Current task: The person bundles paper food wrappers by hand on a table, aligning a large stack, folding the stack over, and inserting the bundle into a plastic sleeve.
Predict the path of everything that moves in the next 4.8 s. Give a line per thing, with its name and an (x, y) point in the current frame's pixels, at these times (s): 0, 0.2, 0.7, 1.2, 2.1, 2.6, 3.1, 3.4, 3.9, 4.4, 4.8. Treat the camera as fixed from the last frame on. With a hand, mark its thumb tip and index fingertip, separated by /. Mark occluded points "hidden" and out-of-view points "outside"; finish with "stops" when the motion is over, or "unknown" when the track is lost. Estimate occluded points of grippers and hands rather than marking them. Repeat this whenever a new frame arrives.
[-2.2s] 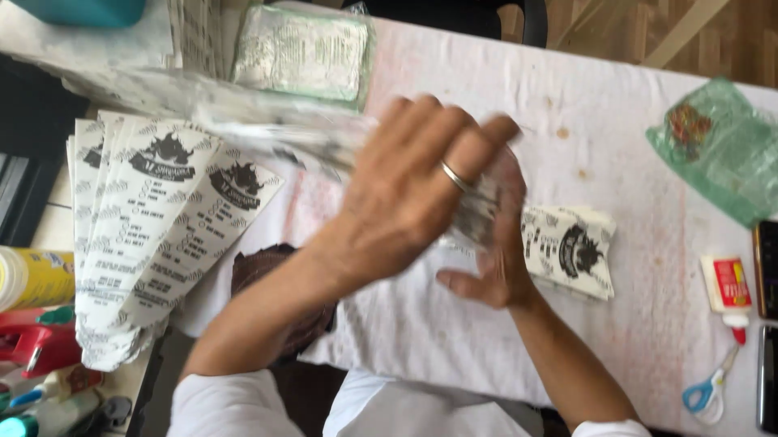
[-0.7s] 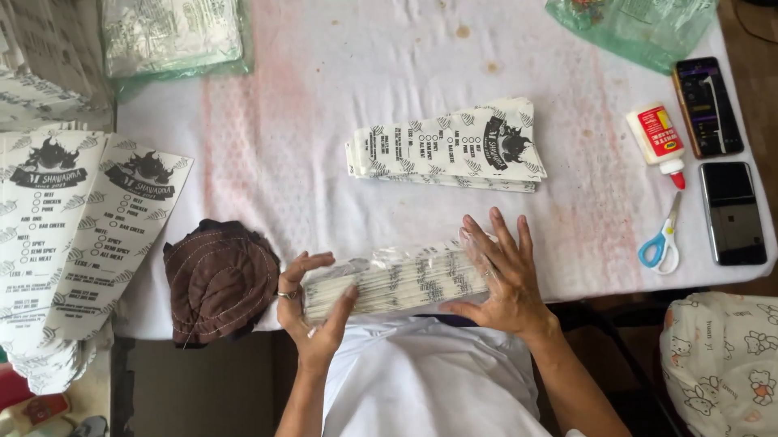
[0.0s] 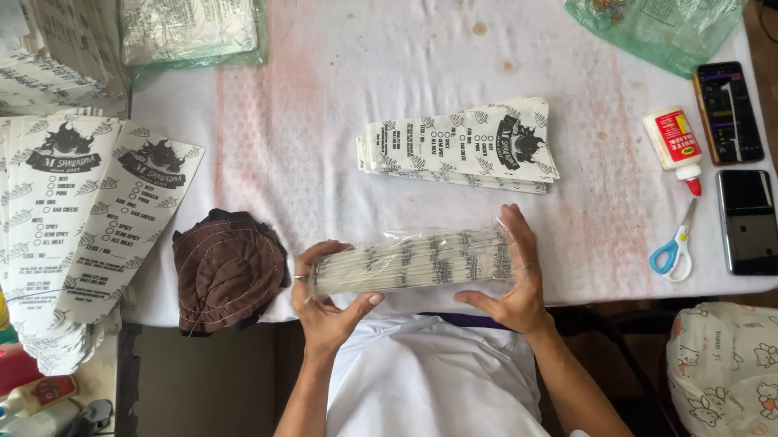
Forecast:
clear plastic sleeve with paper wrappers: (410, 262) (409, 263) (420, 267) (405, 259) (469, 245) (438, 250) (449, 252) (433, 262) (434, 256) stops
left hand: (387, 290)/(332, 245) (382, 293)/(328, 249) (362, 278)/(346, 267) (500, 254)/(501, 249) (369, 292)/(362, 233) (356, 262)/(347, 245) (373, 247)/(368, 248) (363, 221)/(351, 233) (358, 159)/(330, 135) (392, 168)/(383, 144) (388, 174)/(384, 142)
right hand: (452, 297)/(511, 214) (451, 307)/(524, 208) (498, 262)/(509, 257) (576, 280)/(567, 192) (581, 237)/(598, 235) (529, 241)/(535, 243) (529, 245)/(537, 246) (494, 247)/(507, 243) (565, 158)/(577, 146) (512, 156)/(502, 105) (514, 161)/(511, 120)

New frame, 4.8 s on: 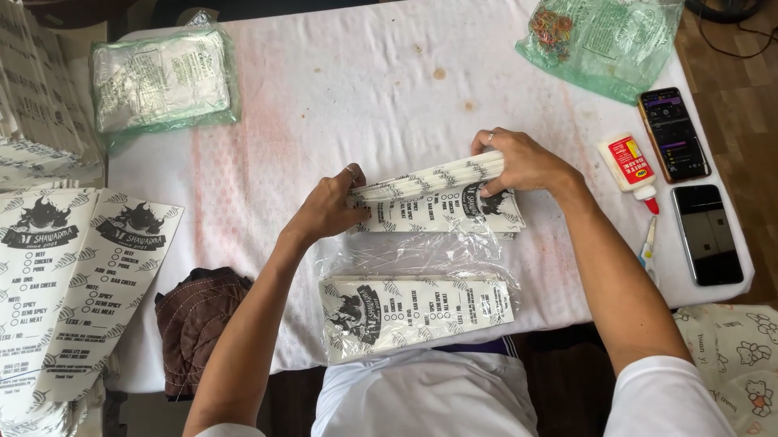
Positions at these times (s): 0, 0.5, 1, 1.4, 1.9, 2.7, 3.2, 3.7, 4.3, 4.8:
stack of printed paper wrappers: (433, 194) (408, 159) (415, 161) (422, 153) (416, 153) (423, 151) (413, 155) (408, 156) (409, 160) (416, 151)
left hand: (366, 219)/(360, 190) (349, 182)/(308, 134) (342, 195)/(335, 134) (355, 201)/(358, 126) (352, 196)/(357, 129) (356, 193)/(354, 128) (340, 204)/(327, 127) (344, 196)/(306, 133) (332, 189)/(299, 131) (346, 207)/(335, 126)
right hand: (484, 199)/(477, 161) (455, 184)/(476, 110) (453, 182)/(480, 117) (455, 187)/(486, 106) (418, 198)/(440, 87) (471, 166)/(484, 123) (455, 169)/(475, 136) (448, 178)/(471, 131) (445, 188)/(470, 128) (452, 197)/(490, 113)

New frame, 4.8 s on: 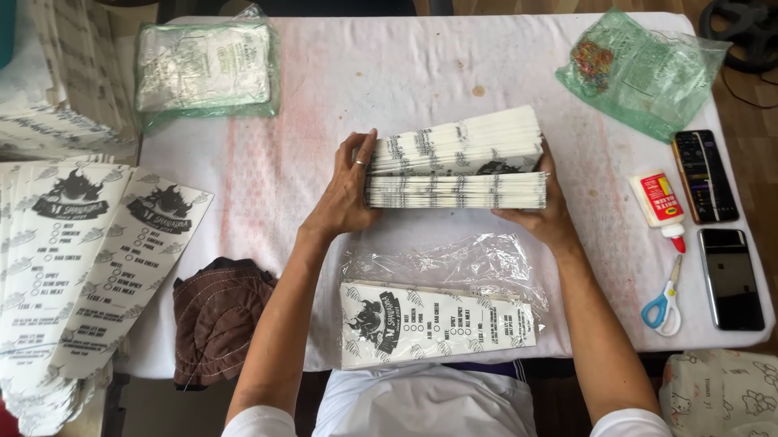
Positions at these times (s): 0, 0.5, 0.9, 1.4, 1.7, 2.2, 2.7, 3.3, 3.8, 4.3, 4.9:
stack of printed paper wrappers: (455, 164) (455, 172) (456, 168) (452, 175) (452, 179) (448, 183) (446, 183) (446, 182) (452, 170) stops
left hand: (375, 211)/(376, 130) (378, 211)/(373, 134) (380, 211)/(373, 134) (386, 209)/(363, 126) (390, 209)/(357, 127) (389, 203)/(345, 127) (393, 214)/(343, 126) (392, 212)/(342, 127) (387, 190)/(345, 127) (386, 186)/(351, 127) (369, 205)/(350, 127)
right hand: (484, 213)/(533, 135) (501, 224)/(544, 156) (500, 222)/(539, 149) (549, 231)/(544, 173) (534, 158)/(546, 152) (556, 158)/(560, 153) (532, 158)/(542, 152) (524, 169)/(527, 148) (559, 243)/(535, 134) (499, 248)/(553, 131) (496, 206)/(521, 153)

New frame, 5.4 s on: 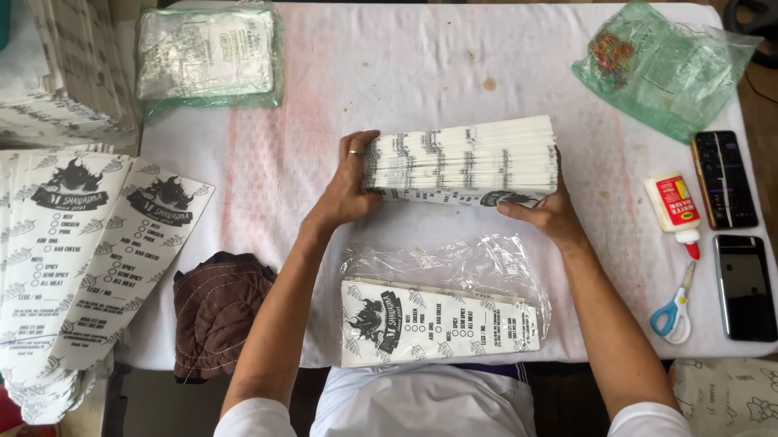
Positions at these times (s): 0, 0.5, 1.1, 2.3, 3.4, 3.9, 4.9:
stack of printed paper wrappers: (459, 161) (470, 159) (462, 163) (465, 120) (463, 130) (464, 132) (463, 125)
left hand: (373, 201)/(378, 134) (368, 203)/(381, 128) (377, 204)/(378, 130) (448, 164)/(433, 99) (454, 176)/(422, 99) (454, 180)/(423, 99) (452, 176)/(426, 91)
right hand: (493, 215)/(527, 146) (505, 219)/(580, 111) (509, 215)/(565, 93) (440, 168)/(457, 128) (482, 57)/(488, 52) (508, 26)/(518, 31) (483, 62)/(499, 27)

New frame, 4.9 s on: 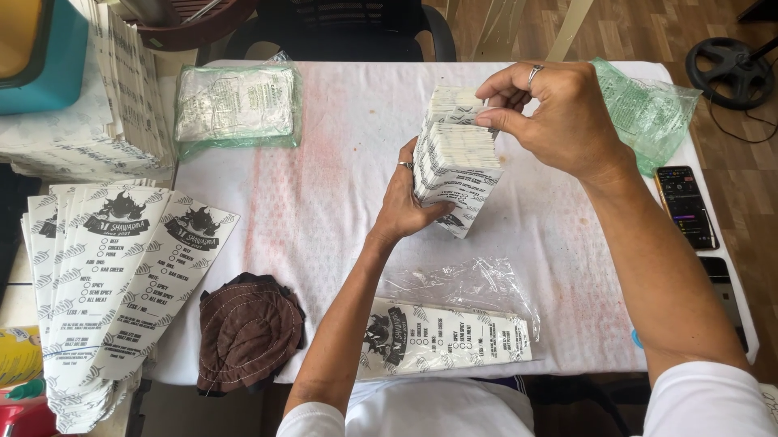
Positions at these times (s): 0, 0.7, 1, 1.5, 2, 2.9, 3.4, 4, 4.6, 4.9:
clear plastic sleeve with paper wrappers: (450, 323) (450, 323) (450, 323) (450, 323) (450, 323) (450, 323) (450, 323) (450, 323) (396, 320) (396, 317)
stack of printed paper wrappers: (457, 164) (458, 162) (457, 159) (449, 157) (458, 157) (538, 224) (555, 230) (648, 286) (587, 309) (570, 299)
left hand: (449, 205)/(426, 137) (450, 204)/(426, 137) (449, 204)/(424, 136) (449, 209)/(422, 143) (453, 196)/(430, 164) (542, 203)/(522, 192) (513, 167)/(487, 170) (525, 260)/(507, 241) (487, 289)/(482, 269) (481, 281)/(472, 265)
right hand: (471, 119)/(481, 95) (497, 123)/(469, 98) (507, 139)/(465, 121) (436, 247)/(446, 152) (449, 180)/(458, 154) (555, 257)/(566, 243) (630, 293)/(598, 246) (698, 326)/(694, 313) (641, 321)/(639, 296) (632, 318)/(640, 290)

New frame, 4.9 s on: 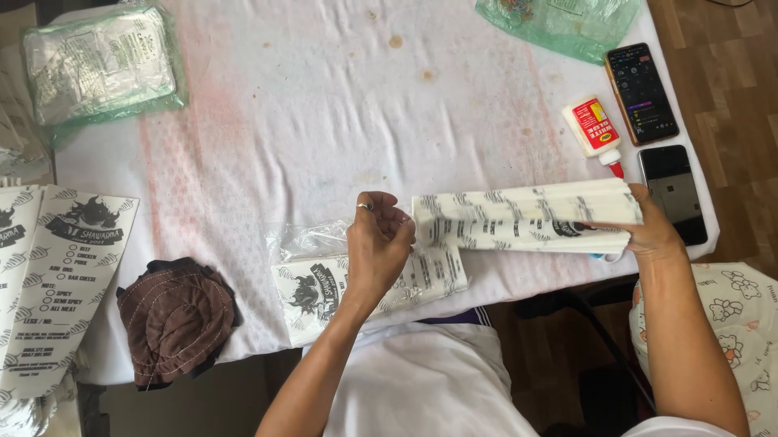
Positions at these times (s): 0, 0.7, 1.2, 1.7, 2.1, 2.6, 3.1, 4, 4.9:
clear plastic sleeve with paper wrappers: (340, 274) (342, 285) (346, 282) (361, 277) (353, 273) (387, 263) (379, 269) (378, 270) (365, 280)
stack of printed paper wrappers: (528, 220) (520, 229) (487, 227) (430, 227) (397, 223) (401, 226) (407, 224) (383, 230) (381, 228)
left hand: (405, 224)/(395, 207) (421, 226)/(410, 207) (446, 217)/(453, 193) (455, 224)/(467, 198) (448, 219)/(443, 208) (402, 296)/(383, 268) (303, 250)/(250, 209) (325, 263)/(322, 232) (425, 281)/(422, 245)
right hand: (591, 228)/(599, 197) (586, 233)/(597, 203) (542, 231)/(535, 203) (496, 221)/(494, 205) (463, 223)/(461, 201) (443, 218)/(444, 195) (449, 218)/(445, 188) (431, 221)/(427, 191) (427, 219)/(425, 194)

